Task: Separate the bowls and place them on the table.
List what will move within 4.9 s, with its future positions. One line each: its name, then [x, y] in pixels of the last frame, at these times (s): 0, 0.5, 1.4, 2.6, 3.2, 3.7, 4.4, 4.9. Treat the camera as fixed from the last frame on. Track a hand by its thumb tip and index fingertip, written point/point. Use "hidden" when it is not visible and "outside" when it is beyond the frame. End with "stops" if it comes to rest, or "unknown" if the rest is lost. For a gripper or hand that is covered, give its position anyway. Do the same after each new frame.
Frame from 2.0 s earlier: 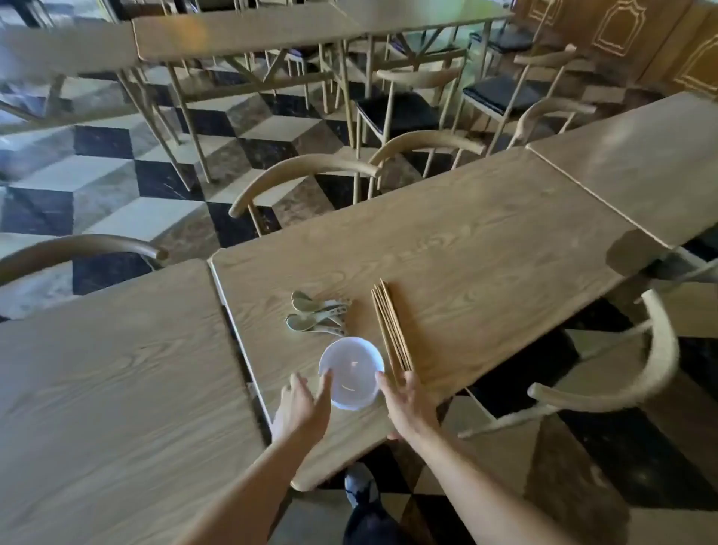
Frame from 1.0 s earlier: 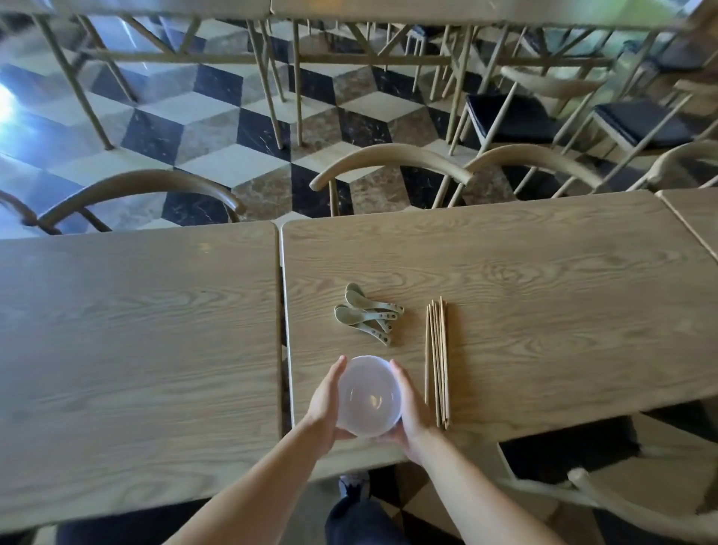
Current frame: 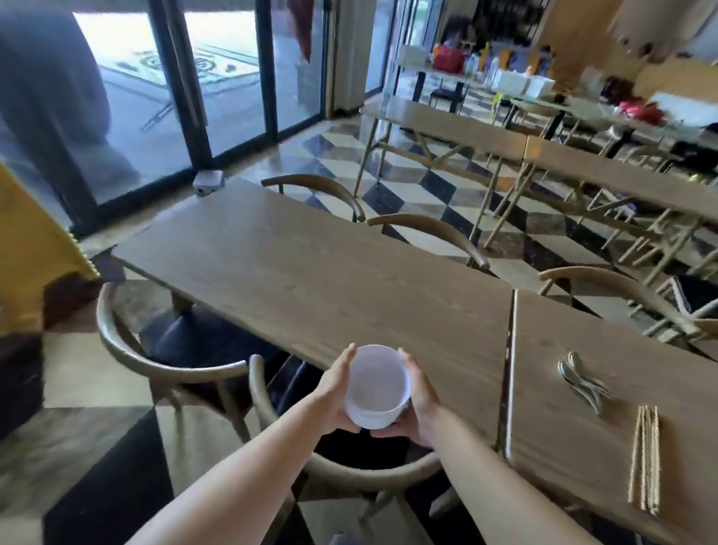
white bowl: [376, 382] [349, 339] [320, 267] [311, 255] [324, 246] [372, 334] [358, 336] [355, 334]
left hand: [357, 344]/[356, 367] [335, 306]/[332, 330] [315, 242]/[313, 257] [303, 260]/[292, 250] [304, 301]/[286, 286] stops
right hand: [396, 348]/[382, 372] [365, 313]/[351, 340] [337, 251]/[323, 264] [322, 257]/[332, 260] [338, 257]/[339, 254] [384, 353]/[387, 349] [370, 352]/[374, 351] [363, 345]/[367, 350]

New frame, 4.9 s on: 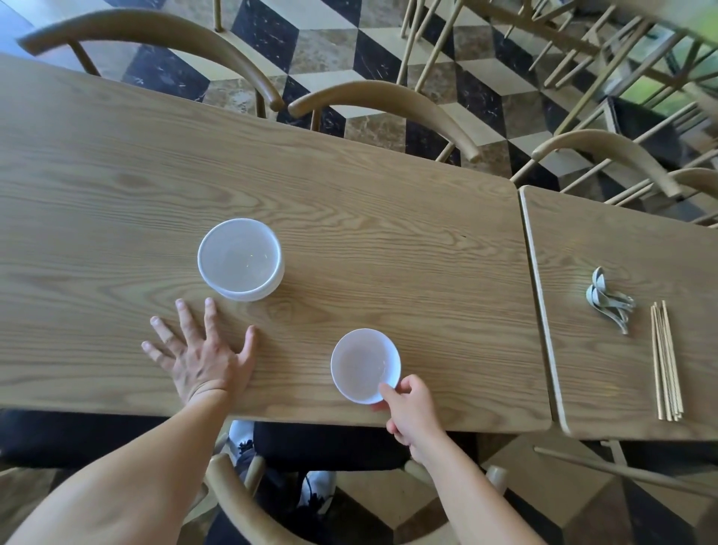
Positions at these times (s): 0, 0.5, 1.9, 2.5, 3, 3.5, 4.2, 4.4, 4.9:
white bowl: [240, 258] [240, 258] [368, 167] [369, 158] stops
white bowl: hidden hidden [246, 269] [246, 269] [246, 269] [246, 267] [262, 240] [297, 232] [269, 362]
left hand: [251, 329]/[206, 303] [254, 329]/[209, 303] [250, 330]/[205, 306] [252, 332]/[207, 308] [252, 331]/[207, 307] [251, 329]/[206, 305] [252, 329]/[206, 304] [251, 330]/[207, 305] [239, 351]/[224, 313]
right hand: [387, 386]/[397, 393] [345, 294]/[349, 306] [383, 203]/[386, 191] [370, 194]/[363, 182] [349, 203]/[346, 213] [270, 261]/[283, 262] [294, 252]/[298, 252] [322, 247]/[327, 251] [295, 386]/[294, 394]

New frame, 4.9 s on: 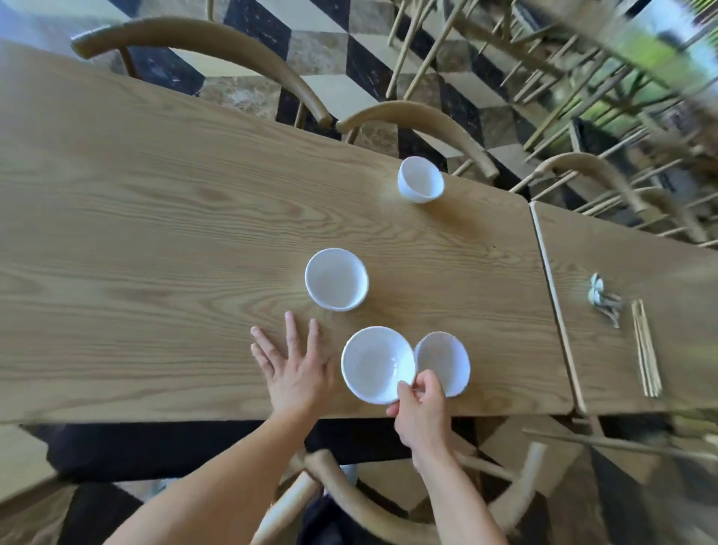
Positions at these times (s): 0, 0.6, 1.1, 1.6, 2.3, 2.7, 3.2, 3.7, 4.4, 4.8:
white bowl: [378, 364] [122, 367] [113, 358] stops
white bowl: [337, 280] [337, 280] [337, 280] [337, 280] [268, 267] [158, 250] [154, 181] [196, 121] [178, 106] [177, 113]
left hand: [334, 356]/[311, 321] outside [3, 336]/outside [55, 277]/[6, 253] [56, 275]/outside [55, 272]/outside [55, 272]/[0, 245] [57, 275]/[7, 254] [58, 275]/[10, 255] [55, 272]/[1, 245]
right hand: [405, 384]/[408, 391] [165, 384]/[164, 387] [154, 372]/[162, 361] [323, 322]/[331, 324] [277, 300]/[282, 290] [179, 274]/[188, 270] [174, 206]/[181, 202] [201, 146]/[209, 154] [188, 133]/[187, 140] [208, 225]/[209, 228]

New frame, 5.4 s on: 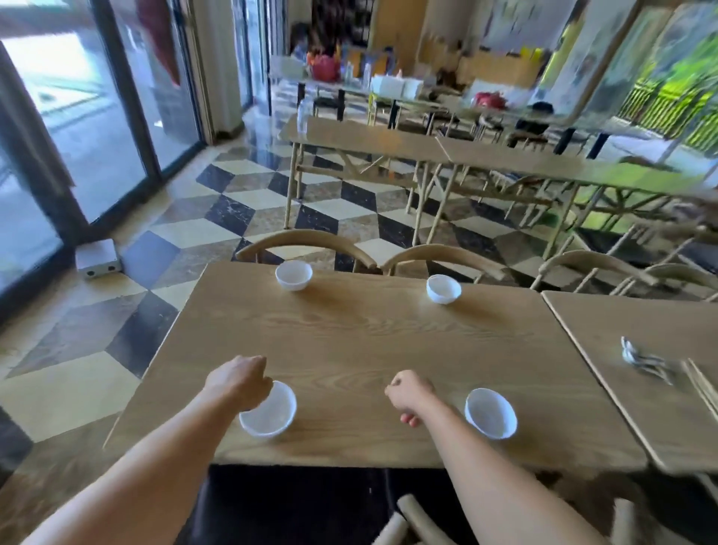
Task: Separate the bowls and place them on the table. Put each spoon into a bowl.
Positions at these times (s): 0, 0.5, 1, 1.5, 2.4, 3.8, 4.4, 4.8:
left hand: [266, 375]/[259, 374] [542, 486]/[516, 466] outside outside outside [655, 358]/[658, 368] [703, 399]/[695, 416] outside
right hand: [392, 391]/[389, 395] [701, 520]/[696, 517] outside outside outside [657, 367]/[655, 374] outside outside

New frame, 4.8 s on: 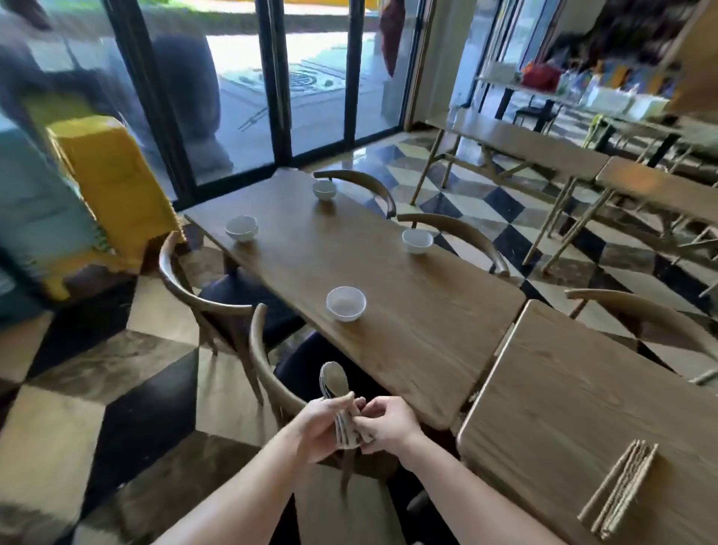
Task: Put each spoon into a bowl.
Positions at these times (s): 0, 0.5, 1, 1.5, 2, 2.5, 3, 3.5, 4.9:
pale green soup spoon: [340, 398] [299, 373] [340, 316] [351, 309] stops
pale green soup spoon: hidden hidden hidden hidden hidden [302, 281] [223, 260] [171, 245] [241, 227]
left hand: [359, 399]/[365, 408] [280, 393]/[279, 397] [290, 329]/[289, 327] [298, 291]/[300, 287] [306, 286]/[311, 284] [306, 281]/[310, 281] [225, 259]/[227, 265] [163, 244]/[162, 249] [206, 209]/[203, 211]
right hand: [348, 422]/[358, 423] [324, 378]/[326, 384] [353, 316]/[355, 324] [362, 309]/[361, 307] [358, 310]/[358, 308] [349, 325]/[349, 324] [215, 272]/[217, 275] [178, 253]/[176, 253] [245, 231]/[247, 229]

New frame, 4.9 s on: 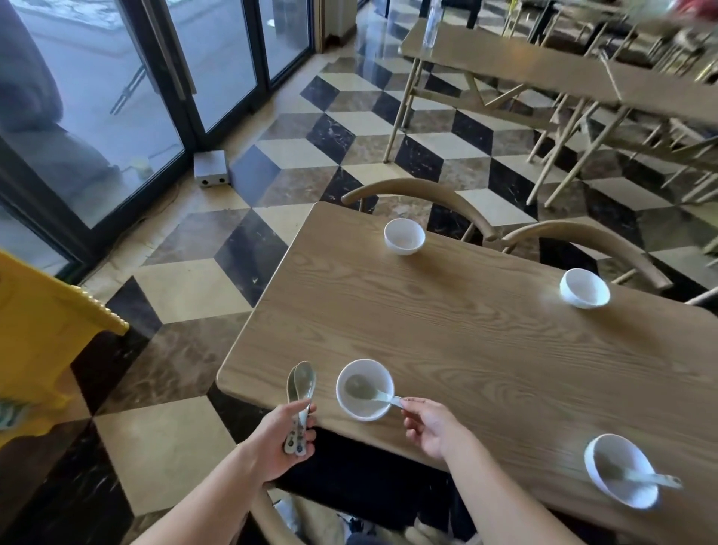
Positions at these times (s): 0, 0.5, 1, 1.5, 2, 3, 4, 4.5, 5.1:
pale green soup spoon: [303, 400] [322, 374] [380, 354] [433, 246] [413, 235] stops
pale green soup spoon: [292, 401] [312, 360] [368, 334] [391, 245] [378, 236] [376, 270] outside outside [683, 369]
left hand: [313, 406]/[316, 414] [332, 381]/[322, 399] [391, 360]/[396, 365] [408, 264]/[420, 268] [379, 241]/[388, 249] [413, 287]/[405, 293] [553, 530]/[537, 520] [543, 481]/[537, 490] [565, 370]/[535, 342]
right hand: [398, 407]/[401, 404] [421, 397]/[416, 396] [382, 391]/[384, 388] [431, 268]/[428, 272] [431, 239]/[426, 242] [411, 304]/[410, 302] outside outside outside

